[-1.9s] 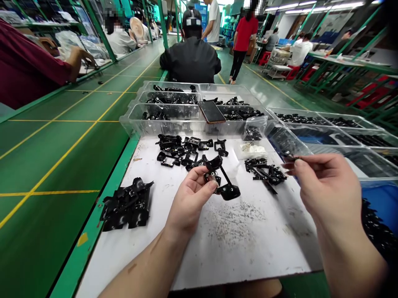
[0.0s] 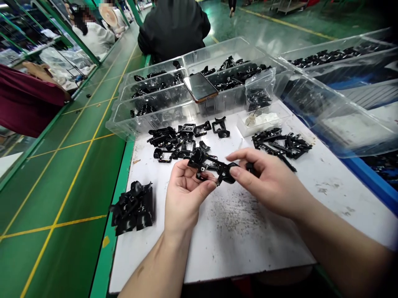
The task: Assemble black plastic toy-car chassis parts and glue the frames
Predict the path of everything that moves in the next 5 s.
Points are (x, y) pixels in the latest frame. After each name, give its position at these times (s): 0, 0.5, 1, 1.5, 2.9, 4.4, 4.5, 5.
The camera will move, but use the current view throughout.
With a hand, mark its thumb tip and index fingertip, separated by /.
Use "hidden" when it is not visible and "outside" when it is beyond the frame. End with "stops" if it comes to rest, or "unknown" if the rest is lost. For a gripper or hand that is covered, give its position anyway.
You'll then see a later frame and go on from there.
black plastic chassis frame: (213, 166) (218, 176) (216, 169) (215, 170) (221, 181) (218, 179) stops
black plastic side strip: (252, 169) (255, 174) (245, 162) (239, 166) (229, 177) (220, 174) stops
left hand: (219, 181)/(197, 166) (208, 173)/(206, 160) (217, 179)/(208, 165) (216, 180)/(208, 165) (219, 186)/(215, 167) (217, 185)/(213, 166) (217, 186)/(213, 167) (211, 180)/(210, 173)
right hand: (230, 167)/(229, 164) (245, 164)/(236, 159) (244, 173)/(248, 162) (238, 175)/(244, 169) (227, 179)/(226, 175) (229, 180)/(225, 175) (229, 180)/(225, 176) (227, 178)/(226, 160)

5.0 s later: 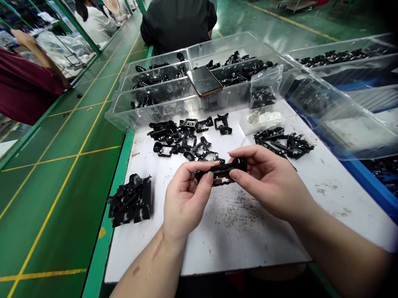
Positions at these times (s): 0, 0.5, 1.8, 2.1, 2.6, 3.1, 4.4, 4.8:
left hand: (212, 174)/(212, 167) (215, 176)/(216, 170) (220, 179)/(221, 159) (221, 181)/(222, 162) (220, 181)/(223, 166) (222, 182)/(223, 166) (215, 174)/(217, 168) (217, 174)/(219, 171)
right hand: (229, 173)/(229, 156) (228, 177)/(232, 159) (233, 170)/(229, 169) (234, 172)/(230, 172) (233, 175)/(228, 174) (232, 175)/(229, 177) (228, 174)/(230, 164) (225, 177)/(232, 166)

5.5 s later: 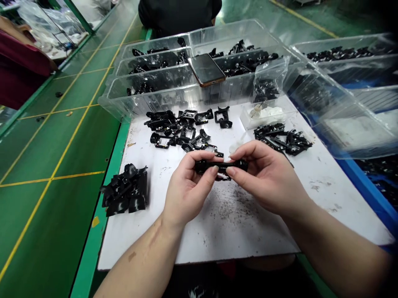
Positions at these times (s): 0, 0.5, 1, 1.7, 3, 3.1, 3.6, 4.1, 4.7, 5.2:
black plastic chassis frame: (221, 168) (223, 190) (231, 171) (220, 170) (217, 165) stops
white glue bottle: (235, 148) hidden hidden hidden (284, 154) (287, 156) (275, 159) stops
left hand: (219, 169)/(215, 157) (218, 178)/(217, 159) (239, 195)/(230, 161) (228, 183)/(225, 157) (226, 179)/(220, 151) stops
right hand: (227, 169)/(232, 160) (234, 189)/(221, 187) (235, 166)/(231, 169) (235, 161)/(231, 153) (254, 170)/(252, 150) (255, 172)/(257, 148) (258, 157)/(261, 140) (257, 161)/(262, 145) stops

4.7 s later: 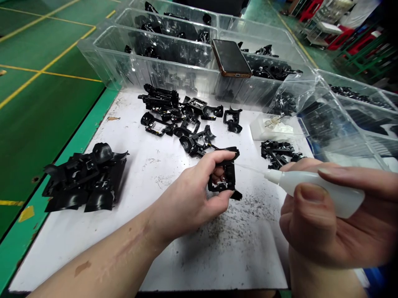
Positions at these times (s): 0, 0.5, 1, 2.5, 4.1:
black plastic chassis frame: (224, 175) (224, 174) (224, 175) (218, 166) (224, 172)
white glue bottle: (317, 189) (317, 189) (317, 190) hidden (324, 196)
left hand: (228, 193)/(234, 158) (228, 194)/(234, 157) (229, 193)/(234, 157) (222, 185)/(224, 146) (223, 190)/(232, 153)
right hand: (285, 184)/(322, 167) (286, 182)/(316, 166) (287, 182)/(311, 170) unknown

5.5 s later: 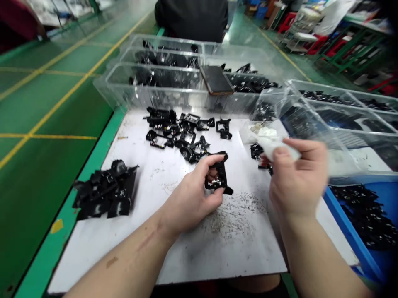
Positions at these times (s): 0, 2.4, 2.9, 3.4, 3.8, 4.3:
black plastic chassis frame: (217, 174) (216, 173) (216, 173) (217, 175) (225, 183) (240, 202)
thin metal pick tool: hidden hidden (278, 180) (298, 106) hidden hidden
left hand: (221, 190)/(223, 159) (224, 188)/(220, 154) (224, 189)/(220, 154) (221, 187)/(218, 158) (227, 202)/(233, 166) (235, 221)/(252, 187)

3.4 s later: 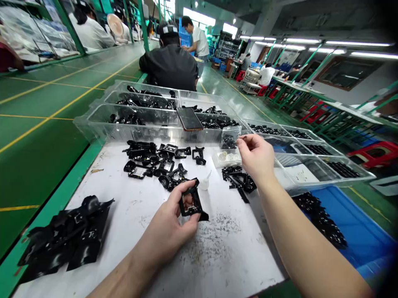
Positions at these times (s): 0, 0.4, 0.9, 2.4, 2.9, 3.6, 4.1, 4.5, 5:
black plastic chassis frame: (192, 200) (199, 207) (211, 223) (73, 228) stops
black plastic chassis frame: (177, 181) (177, 181) (177, 181) (177, 181) (187, 233) (199, 281) (223, 242) (220, 220) (191, 159)
black plastic chassis frame: hidden (173, 176) (173, 176) (173, 176) (173, 176) (173, 176) (173, 176) (176, 178) (187, 188)
left hand: (196, 212)/(192, 184) (201, 226)/(203, 191) (208, 245)/(218, 209) unknown
right hand: (238, 139)/(236, 142) (216, 191)/(214, 190) (210, 228)/(212, 232) (203, 181)/(209, 198) (244, 213)/(249, 225) outside/(197, 265) (219, 256)/(216, 224) (226, 211)/(225, 211) (191, 157)/(192, 157)

